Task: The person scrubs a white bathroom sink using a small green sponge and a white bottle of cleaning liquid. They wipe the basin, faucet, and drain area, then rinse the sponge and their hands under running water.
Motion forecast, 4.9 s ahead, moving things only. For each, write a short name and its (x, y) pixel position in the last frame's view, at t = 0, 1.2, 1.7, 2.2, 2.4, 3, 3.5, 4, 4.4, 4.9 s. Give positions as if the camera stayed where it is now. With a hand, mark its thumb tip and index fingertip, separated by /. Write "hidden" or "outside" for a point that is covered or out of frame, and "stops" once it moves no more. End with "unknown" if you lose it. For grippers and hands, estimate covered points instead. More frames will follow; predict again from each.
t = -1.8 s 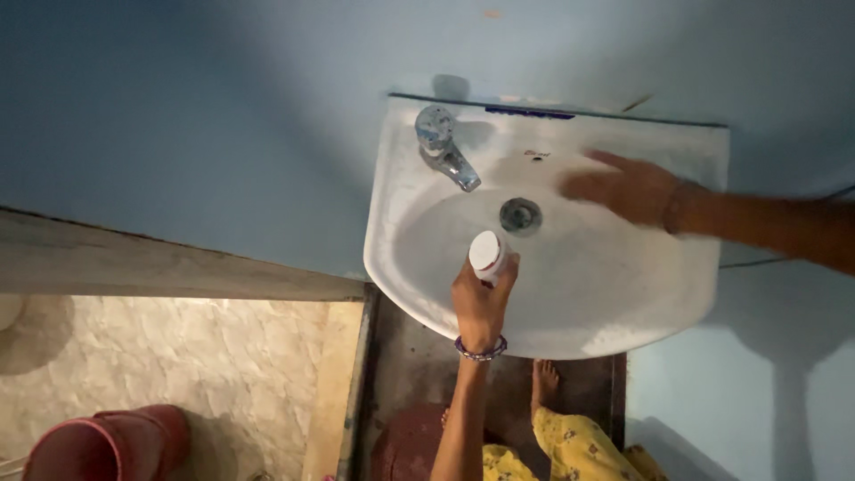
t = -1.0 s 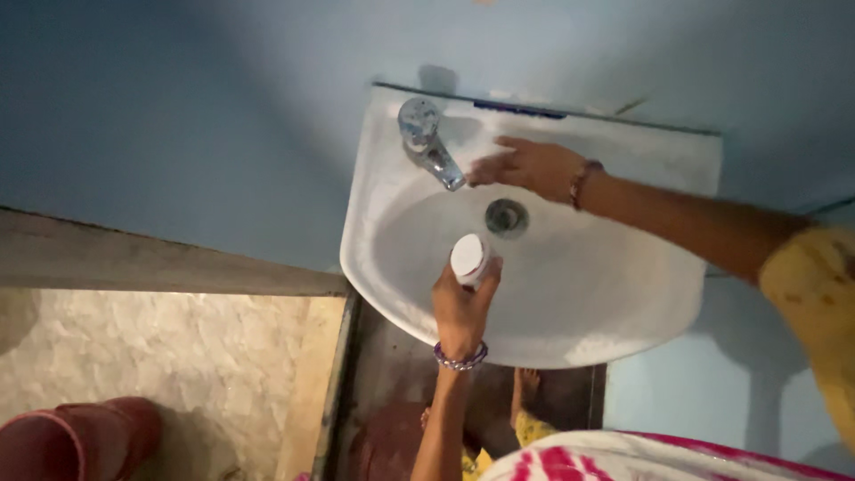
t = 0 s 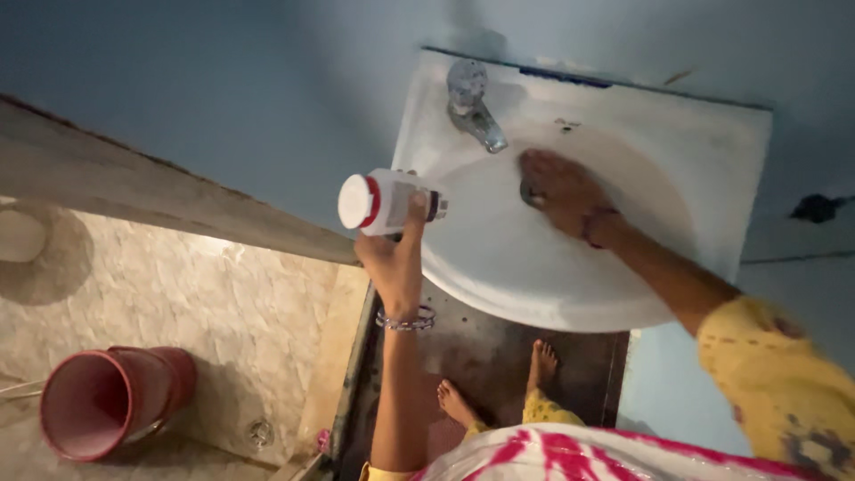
white bottle with red band: (387, 203) (725, 118) (807, 119) (797, 123) stops
dark grey-green scrubbing sponge: (530, 183) (675, 241) (678, 235) (653, 211) (657, 215) (593, 215) stops
small clear and green container: hidden hidden hidden hidden (676, 154) (722, 106) (704, 130) stops
chrome faucet knob: (466, 79) (466, 79) (466, 79) (466, 79) (466, 79) (466, 79) (466, 79) (488, 51) (456, 69) (472, 78)
left hand: (419, 198)/(399, 186) (756, 144)/(712, 111) (821, 145)/(790, 99) (663, 148)/(664, 137) (699, 128)/(713, 115) (745, 107)/(751, 87) (732, 133)/(738, 104) (525, 90)/(526, 64) (471, 65)/(470, 72) (490, 95)/(482, 83)
right hand: (534, 201)/(524, 162) (727, 268)/(677, 241) (696, 248)/(693, 236) (682, 203)/(673, 193) (681, 189)/(667, 188) (666, 202)/(653, 192) (646, 213)/(645, 201) (636, 183)/(616, 185) (548, 185)/(531, 193) (503, 157)/(492, 162)

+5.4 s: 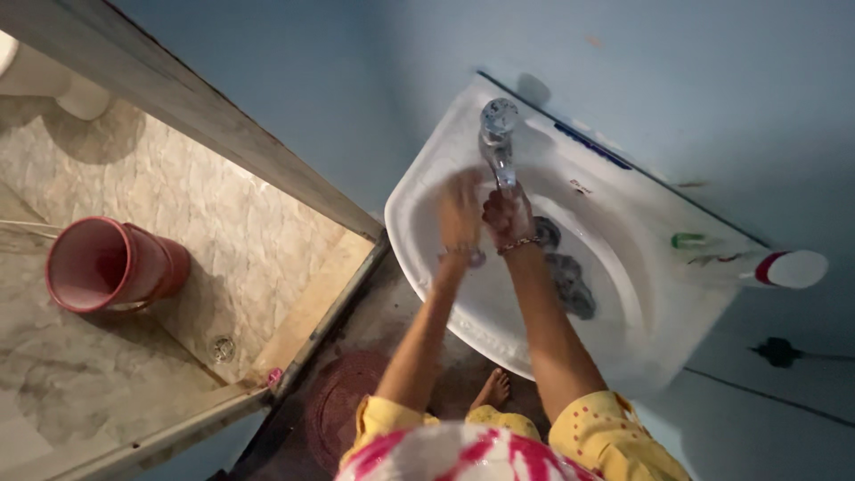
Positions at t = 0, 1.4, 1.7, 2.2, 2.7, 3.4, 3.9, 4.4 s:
left hand: (471, 184)/(477, 175) (484, 115)/(489, 102) (493, 71)/(516, 94) (498, 77)/(515, 104) (470, 83)/(511, 102) (469, 102)/(492, 96) (488, 194)/(490, 156) (484, 195)/(496, 197)
right hand: (510, 185)/(508, 201) (518, 208)/(514, 208) (514, 203)/(513, 212) (525, 197)/(521, 202) (547, 145)/(540, 148) (503, 67)/(483, 85) (500, 191)/(499, 158) (515, 195)/(500, 195)

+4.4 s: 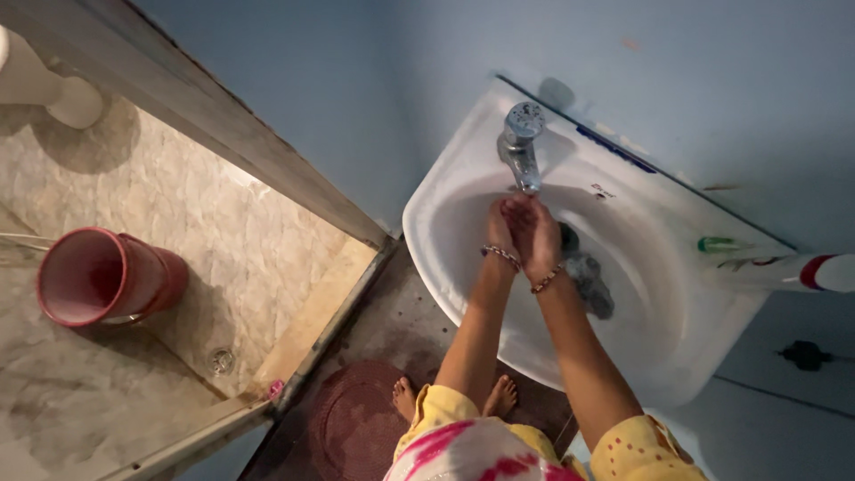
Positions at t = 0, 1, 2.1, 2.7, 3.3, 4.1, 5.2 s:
left hand: (501, 199)/(513, 202) (503, 194)/(519, 192) (556, 169)/(577, 168) (643, 163)/(660, 176) (524, 199)/(539, 196) (479, 203)/(470, 174) (501, 110)/(485, 88)
right hand: (536, 200)/(520, 200) (535, 198)/(520, 196) (586, 170)/(570, 173) (781, 149)/(732, 153) (566, 194)/(578, 156) (537, 168)/(514, 161) (509, 141)/(504, 128)

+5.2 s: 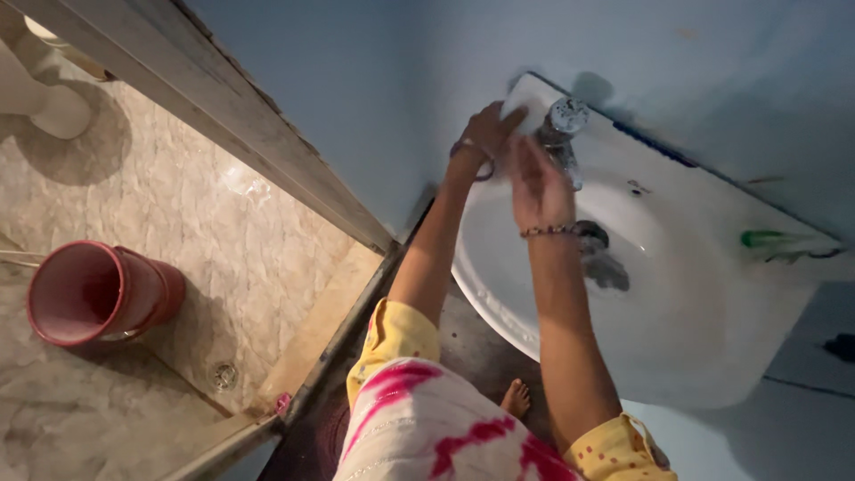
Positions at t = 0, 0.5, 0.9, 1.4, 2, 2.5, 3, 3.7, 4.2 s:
chrome faucet knob: (568, 116) (568, 116) (568, 116) (568, 116) (562, 146) (552, 143) (560, 151) (561, 159) (561, 159)
left hand: (529, 125)/(512, 102) (504, 152)/(488, 144) (455, 210)/(443, 213) (451, 240)/(425, 216) (535, 130)/(510, 120) (514, 142)/(497, 116) (552, 224)/(564, 223) (543, 208)/(553, 215) (547, 210)/(561, 210)
right hand: (540, 156)/(534, 144) (565, 200)/(555, 187) (565, 185)/(558, 182) (583, 145)/(571, 138) (540, 156)/(574, 146) (541, 168)/(557, 143) (562, 176)/(577, 140) (563, 223)/(552, 221) (573, 220)/(555, 219)

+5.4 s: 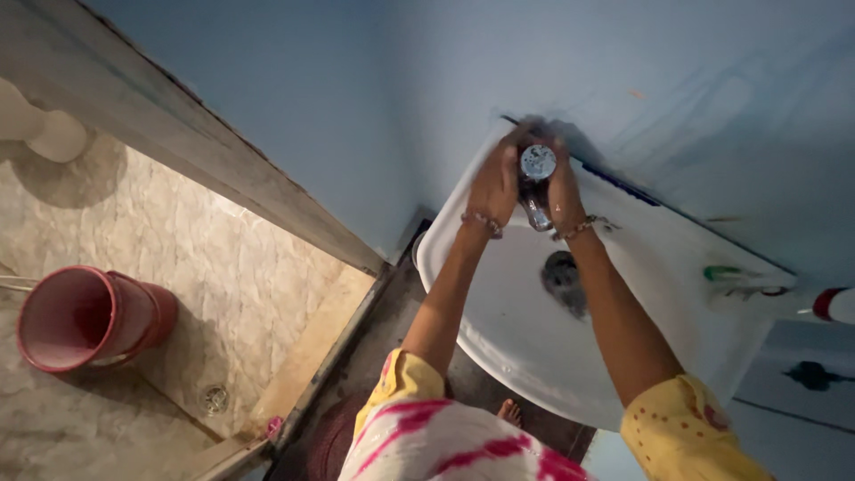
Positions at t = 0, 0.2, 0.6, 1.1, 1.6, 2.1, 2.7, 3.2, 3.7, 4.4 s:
left hand: (508, 147)/(521, 129) (510, 216)/(498, 173) (533, 266)/(507, 256) (530, 211)/(545, 214) (513, 221)/(531, 223) (506, 117)/(506, 115) (468, 204)/(461, 197) (460, 280)/(415, 262) (462, 255)/(425, 235) (529, 343)/(516, 322)
right hand: (564, 140)/(525, 140) (563, 180)/(548, 166) (559, 234)/(558, 228) (557, 214)/(542, 208) (537, 233)/(525, 229) (517, 124)/(513, 138) (445, 194)/(451, 227) (538, 214)/(535, 219) (513, 218)/(495, 228) (543, 265)/(527, 277)

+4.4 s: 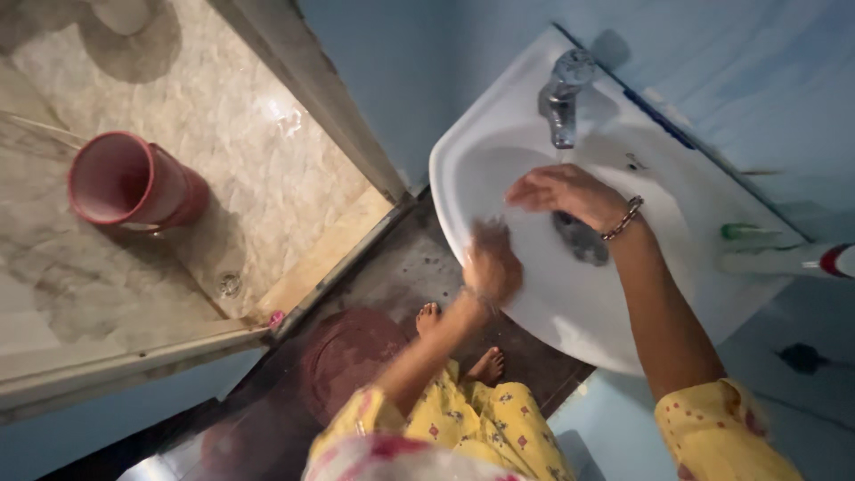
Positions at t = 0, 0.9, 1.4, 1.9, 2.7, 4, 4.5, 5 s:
dark grey-green scrubbing sponge: (586, 243) (618, 333) (498, 261) (574, 283) (545, 175) (551, 158) (556, 166) (559, 149)
left hand: (512, 266)/(505, 245) (585, 321)/(595, 298) (491, 192)/(507, 179) (500, 185)/(502, 178) (535, 157)/(556, 158) (556, 136)/(554, 152) (555, 140)/(564, 143) (547, 153)/(551, 125)
right hand: (538, 179)/(520, 191) (610, 343)/(616, 323) (459, 256)/(467, 227) (576, 265)/(575, 285) (555, 173)/(552, 151) (559, 150)/(545, 144) (566, 150)/(559, 132) (560, 148)/(564, 131)

